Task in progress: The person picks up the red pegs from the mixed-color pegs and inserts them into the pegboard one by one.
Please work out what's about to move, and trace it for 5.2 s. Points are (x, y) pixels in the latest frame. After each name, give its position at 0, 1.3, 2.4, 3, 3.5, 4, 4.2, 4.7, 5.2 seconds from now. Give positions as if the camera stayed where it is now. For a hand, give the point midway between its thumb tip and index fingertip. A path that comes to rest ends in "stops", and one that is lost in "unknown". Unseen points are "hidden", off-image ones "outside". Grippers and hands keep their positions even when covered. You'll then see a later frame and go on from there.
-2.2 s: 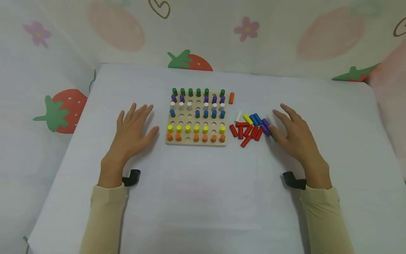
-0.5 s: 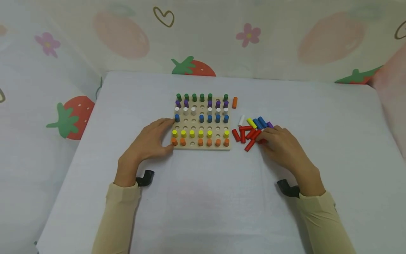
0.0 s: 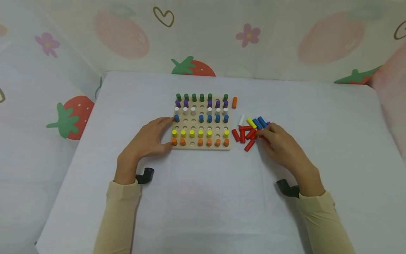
red peg: (259, 138) (234, 125) (193, 121) (180, 122) (176, 122) stops
right hand: (252, 139) (229, 127) (190, 123) (177, 124) (172, 124) (173, 125) (175, 125) (191, 125) (216, 127)

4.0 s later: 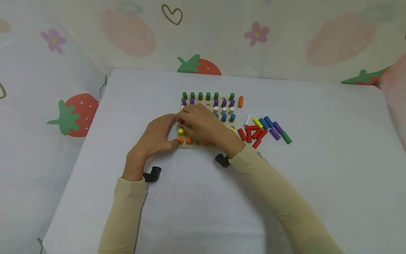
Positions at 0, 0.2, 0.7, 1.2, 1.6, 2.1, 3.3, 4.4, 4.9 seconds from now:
red peg: (242, 135) (242, 135) (242, 135) (242, 135) (242, 135) (242, 135) (242, 133) (232, 123) (216, 121)
right hand: (179, 124) (181, 124) (197, 124) (222, 127) (234, 131) (239, 137) (240, 133) (225, 126) (211, 124)

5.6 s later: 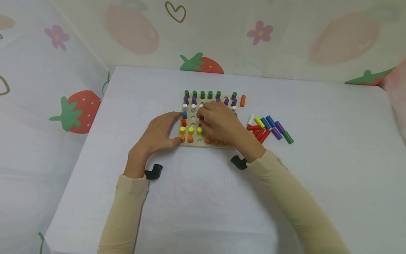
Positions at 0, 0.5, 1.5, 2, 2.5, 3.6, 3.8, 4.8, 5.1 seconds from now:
red peg: (202, 119) (193, 121) stops
right hand: (197, 122) (189, 122) (191, 124) (202, 124) (218, 126) (247, 139) (250, 141) (258, 147) (257, 144)

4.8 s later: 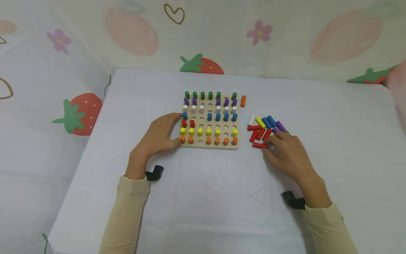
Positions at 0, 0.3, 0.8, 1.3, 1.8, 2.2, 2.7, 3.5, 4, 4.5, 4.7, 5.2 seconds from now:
red peg: (259, 145) (259, 143) (257, 142) (254, 140) (244, 133) (237, 126) (226, 122) (208, 120) (201, 121) (201, 123) stops
right hand: (259, 147) (258, 144) (253, 143) (247, 140) (239, 132) (231, 127) (220, 125) (202, 124) (196, 125) (198, 126) (200, 126) (216, 127)

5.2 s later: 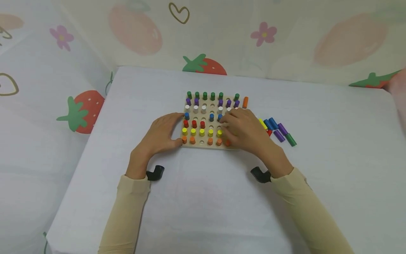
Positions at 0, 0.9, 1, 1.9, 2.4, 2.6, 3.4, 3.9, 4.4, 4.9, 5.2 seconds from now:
red peg: (251, 137) (251, 137) (251, 137) (251, 135) (252, 137) (253, 136) (256, 136) (251, 133) (246, 127) (236, 123) (231, 121)
right hand: (218, 127) (245, 135) (247, 135) (251, 137) (252, 138) (252, 138) (251, 134) (246, 132) (240, 126) (230, 124) (224, 124)

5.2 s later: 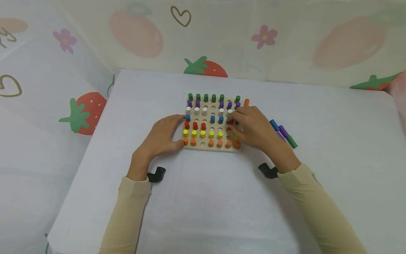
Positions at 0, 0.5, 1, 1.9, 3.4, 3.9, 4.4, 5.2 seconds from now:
red peg: (232, 123) (222, 123) (215, 123) (213, 125) stops
right hand: (225, 126) (215, 126) (209, 127) (208, 127) (208, 127) (220, 129) (240, 132) (254, 136)

